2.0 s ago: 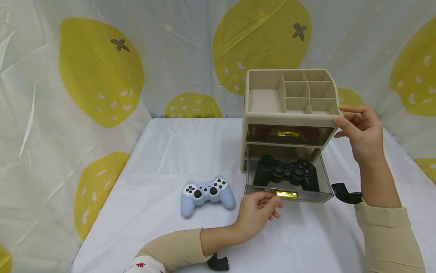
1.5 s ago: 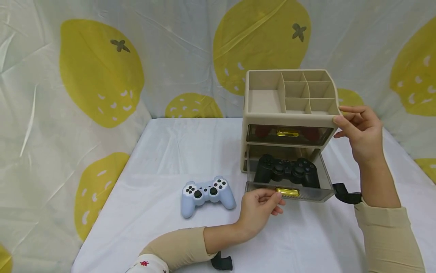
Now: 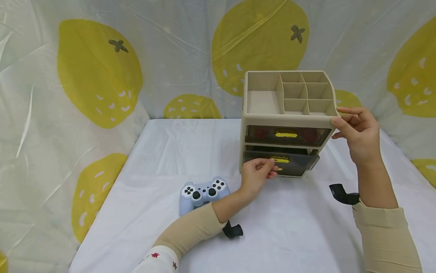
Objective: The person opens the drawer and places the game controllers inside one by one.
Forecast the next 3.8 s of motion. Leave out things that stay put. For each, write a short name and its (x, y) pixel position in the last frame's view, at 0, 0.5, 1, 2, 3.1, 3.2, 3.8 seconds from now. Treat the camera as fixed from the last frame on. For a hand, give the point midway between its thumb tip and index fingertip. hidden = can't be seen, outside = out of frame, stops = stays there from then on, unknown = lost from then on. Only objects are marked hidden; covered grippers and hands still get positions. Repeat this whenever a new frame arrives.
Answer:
translucent drawer with gold handle: (283, 171) (283, 171) (283, 171) (277, 169) (277, 184) (277, 186) (279, 191)
left hand: (281, 163) (281, 157) (279, 161) (275, 170) (277, 194) (277, 198) (279, 209)

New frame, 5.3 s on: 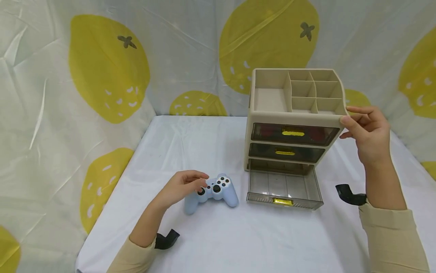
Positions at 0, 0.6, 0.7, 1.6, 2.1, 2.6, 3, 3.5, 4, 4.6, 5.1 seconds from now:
light blue game controller: (212, 190) (212, 190) (212, 190) (211, 190) (213, 185) (212, 178) (217, 174) (237, 169) (259, 170) (277, 172) (284, 174)
left hand: (210, 181) (193, 183) (196, 186) (203, 191) (204, 182) (203, 175) (210, 172) (228, 167) (249, 166) (267, 167) (279, 168)

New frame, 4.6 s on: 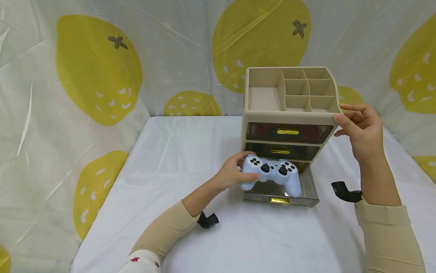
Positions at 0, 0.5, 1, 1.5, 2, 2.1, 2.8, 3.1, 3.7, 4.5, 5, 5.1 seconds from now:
light blue game controller: (272, 171) (279, 173) (286, 175) (284, 175) (284, 178) (283, 178) (281, 177) (279, 173) stops
left hand: (262, 166) (274, 167) (281, 170) (275, 172) (273, 177) (272, 177) (271, 183) (274, 181) (287, 207) (282, 207) (283, 199) (283, 197)

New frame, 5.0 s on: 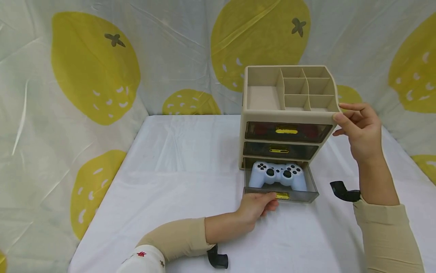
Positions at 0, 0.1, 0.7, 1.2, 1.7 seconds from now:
translucent drawer with gold handle: (280, 187) (279, 186) (276, 173) (276, 168) (276, 166)
left hand: (282, 199) (282, 196) (278, 179) (278, 172) (278, 168)

